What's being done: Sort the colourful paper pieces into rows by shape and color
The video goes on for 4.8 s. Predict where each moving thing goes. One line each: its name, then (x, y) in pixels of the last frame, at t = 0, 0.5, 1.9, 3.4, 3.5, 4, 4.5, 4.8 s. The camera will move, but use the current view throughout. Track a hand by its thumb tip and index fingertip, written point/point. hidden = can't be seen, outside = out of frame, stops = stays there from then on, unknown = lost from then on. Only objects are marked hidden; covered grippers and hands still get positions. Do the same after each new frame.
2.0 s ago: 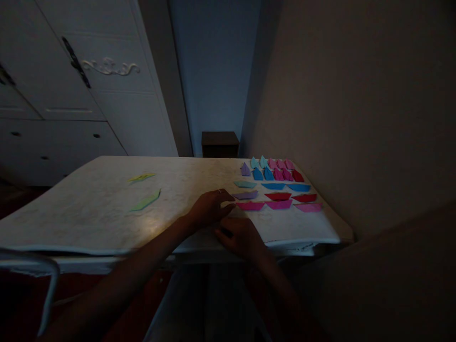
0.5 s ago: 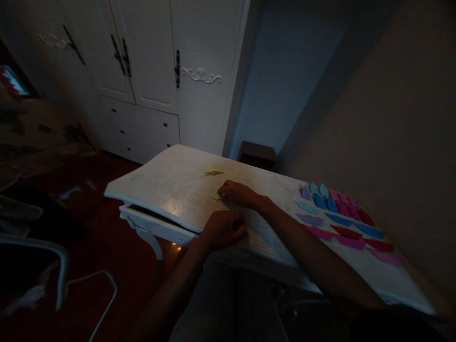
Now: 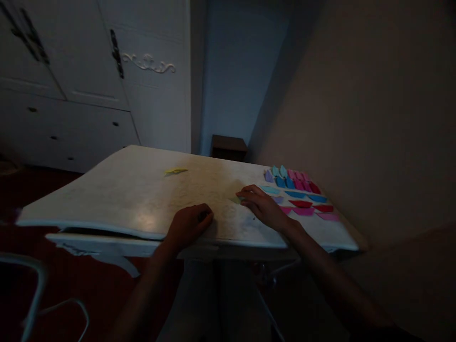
light green paper boat: (237, 199) (317, 224) (333, 225) stops
yellow paper boat: (175, 171) (175, 171) (175, 171) (277, 199) (291, 212) (311, 225) (307, 225) (307, 225)
left hand: (212, 214)/(211, 217) (238, 212)/(235, 214) (223, 201)/(219, 206) (269, 203)/(268, 197) (284, 213)/(284, 208) (305, 222)/(306, 226) (285, 211)/(284, 206) (283, 211)/(280, 211)
right hand: (243, 203)/(234, 196) (328, 231)/(317, 220) (256, 214)/(249, 215) (260, 236)/(251, 235) (257, 236)/(248, 235) (251, 237)/(245, 230) (252, 238)/(244, 234) (252, 237)/(245, 234)

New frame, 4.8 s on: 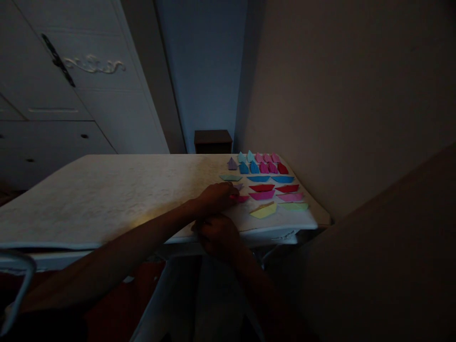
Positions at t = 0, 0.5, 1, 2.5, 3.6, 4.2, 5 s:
yellow paper boat: (264, 211) (268, 210) hidden (253, 209) stops
left hand: (237, 200)/(237, 200) (259, 214)/(268, 205) unknown
right hand: (198, 233)/(193, 231) (198, 229)/(192, 217) (199, 232)/(196, 227) (201, 225)/(194, 225) (169, 208)/(184, 222) (173, 200)/(189, 213) (234, 172)/(238, 183)

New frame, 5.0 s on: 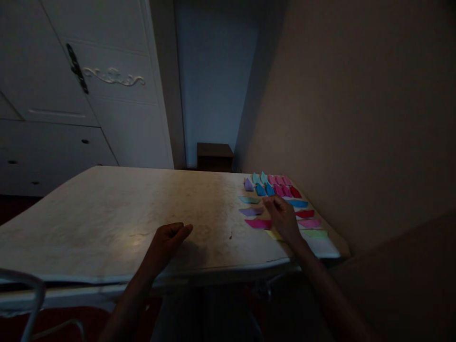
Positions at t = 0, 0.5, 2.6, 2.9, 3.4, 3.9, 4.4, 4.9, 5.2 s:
yellow paper boat: (275, 235) (275, 235) (223, 240) (212, 216) stops
pink paper boat: (310, 224) hidden (226, 218) (230, 224) stops
pale blue paper boat: (250, 199) (250, 199) (192, 215) hidden hidden hidden hidden hidden hidden
blue paper boat: (276, 202) (276, 202) (276, 202) (276, 202) (276, 202) (214, 200) (212, 200) stops
blue paper boat: (298, 203) hidden (219, 200) (224, 208) stops
small blue paper piece: (269, 190) (269, 190) (200, 195) (195, 193) stops
small mint paper piece: (256, 179) (256, 179) (192, 188) stops
small mint paper piece: (264, 178) (264, 178) (197, 183) stops
small pink paper piece: (272, 180) (272, 180) (210, 181) stops
small magenta paper piece: (278, 190) (278, 190) (207, 194) (202, 192) stops
left hand: (191, 226)/(174, 241) (247, 185)/(241, 192) (223, 248)/(232, 228) (219, 228)/(225, 210) (214, 208)/(205, 189) (211, 204)/(203, 189) (203, 206)/(196, 187) (199, 206)/(197, 191) (199, 203)/(197, 190)
right hand: (266, 199)/(267, 209) (276, 181)/(277, 176) (212, 179)/(215, 183) (222, 186)/(222, 186) (231, 201)/(229, 190) (219, 213)/(217, 192) (211, 204)/(210, 184) (215, 212)/(205, 187) (215, 213)/(204, 189)

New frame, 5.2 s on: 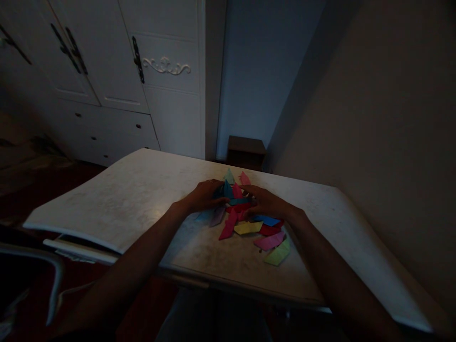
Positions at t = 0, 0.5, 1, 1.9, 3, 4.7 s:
blue paper boat: (240, 201) (238, 200) (236, 198) (255, 175) (253, 185) (253, 185)
small lavender paper piece: hidden hidden hidden hidden (203, 194) (191, 202)
left hand: (228, 201)/(227, 186) (229, 199)/(226, 181) (233, 216)/(237, 197) (226, 180)/(225, 178) (208, 202)/(208, 192) (182, 194)/(177, 186)
right hand: (244, 216)/(236, 186) (245, 210)/(236, 192) (244, 194)/(241, 186) (265, 177)/(264, 174) (240, 223)/(232, 204) (243, 231)/(233, 210)

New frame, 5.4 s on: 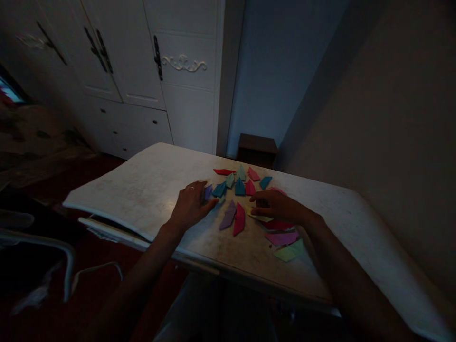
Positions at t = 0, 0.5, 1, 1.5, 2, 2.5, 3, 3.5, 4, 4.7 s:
light green paper boat: (289, 252) (289, 252) (289, 252) (289, 252) (289, 252) (289, 252) (289, 252) (289, 252) (281, 254) (257, 261)
magenta paper boat: (239, 219) (239, 219) (239, 219) (239, 219) (239, 219) (239, 228) (240, 227) (236, 229) stops
pink paper boat: (282, 238) (282, 238) (282, 238) (282, 238) (282, 238) (282, 238) (282, 238) (282, 238) (279, 238) (269, 237)
small lavender paper piece: (207, 193) hidden hidden hidden hidden (197, 191) stops
small mint paper piece: (241, 174) (241, 174) (241, 174) (241, 174) (241, 174) (241, 174) (243, 179) (257, 195) stops
small magenta paper piece: (250, 188) (245, 194) (240, 200) (234, 207) (240, 209) (232, 204) stops
left hand: (217, 200)/(210, 184) (211, 196)/(213, 187) (207, 191)/(207, 188) (217, 205)/(217, 188) (227, 222)/(229, 211) (232, 226)/(232, 200) (231, 226)/(234, 210) (228, 215)/(228, 202) (219, 202)/(215, 191) (213, 197)/(212, 192)
right hand: (252, 211)/(249, 204) (245, 193)/(234, 188) unknown

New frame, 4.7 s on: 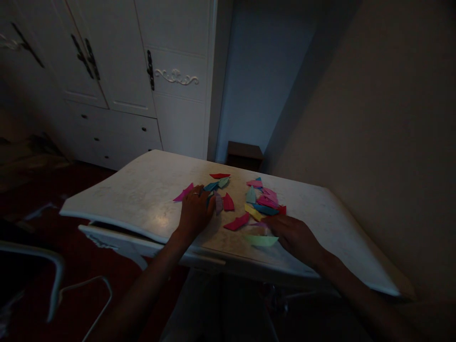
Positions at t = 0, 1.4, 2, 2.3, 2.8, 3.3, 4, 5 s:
light green paper boat: (261, 240) (261, 240) (265, 239) hidden hidden hidden (248, 221) (248, 221)
left hand: (213, 197)/(211, 193) (217, 201)/(213, 191) (261, 254)/(264, 236) (257, 235)/(260, 221) (270, 222)/(267, 208) (264, 213)/(265, 209) (250, 199)/(250, 190) (257, 197)/(258, 196)
right hand: (273, 227)/(259, 222) (256, 210)/(253, 197) (264, 197)/(257, 193) (264, 192)/(259, 188) (264, 195)/(261, 189) (266, 203)/(263, 196) (262, 206)/(259, 204) (265, 196)/(261, 194)

